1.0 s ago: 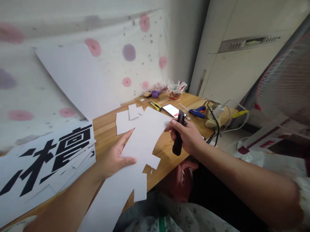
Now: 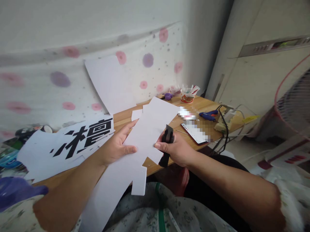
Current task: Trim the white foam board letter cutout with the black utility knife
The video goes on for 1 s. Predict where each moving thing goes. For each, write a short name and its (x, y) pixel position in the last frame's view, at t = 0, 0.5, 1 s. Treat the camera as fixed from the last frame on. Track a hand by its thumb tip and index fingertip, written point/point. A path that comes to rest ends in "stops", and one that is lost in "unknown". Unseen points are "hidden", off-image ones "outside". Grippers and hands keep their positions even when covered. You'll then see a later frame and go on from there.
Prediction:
white foam board cutout: (130, 158) (119, 162) (118, 161)
black utility knife: (166, 144) (163, 156) (176, 151)
left hand: (140, 146)/(140, 120) (128, 149)/(133, 133) (131, 147)/(133, 140)
right hand: (153, 145)/(159, 146) (157, 161)/(154, 162) (174, 153)/(172, 152)

